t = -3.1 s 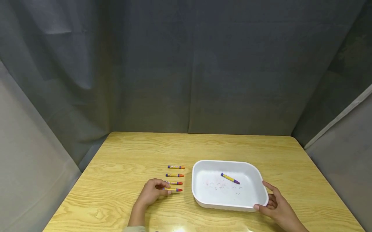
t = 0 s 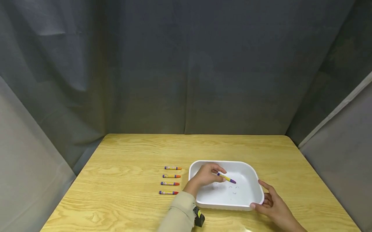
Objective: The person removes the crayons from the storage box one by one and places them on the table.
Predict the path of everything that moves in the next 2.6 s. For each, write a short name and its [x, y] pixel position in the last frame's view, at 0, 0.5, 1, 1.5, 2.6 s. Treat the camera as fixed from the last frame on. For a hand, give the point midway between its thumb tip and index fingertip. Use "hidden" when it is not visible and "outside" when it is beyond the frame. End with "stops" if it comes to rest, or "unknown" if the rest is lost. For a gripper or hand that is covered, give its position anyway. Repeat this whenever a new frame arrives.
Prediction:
left hand: [229, 175] [230, 176] [232, 178] [230, 182] [229, 184]

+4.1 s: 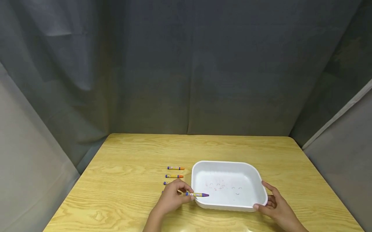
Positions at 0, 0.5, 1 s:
purple crayon: [197, 195] [181, 199] [173, 205]
left hand: [198, 193] [182, 198] [175, 202]

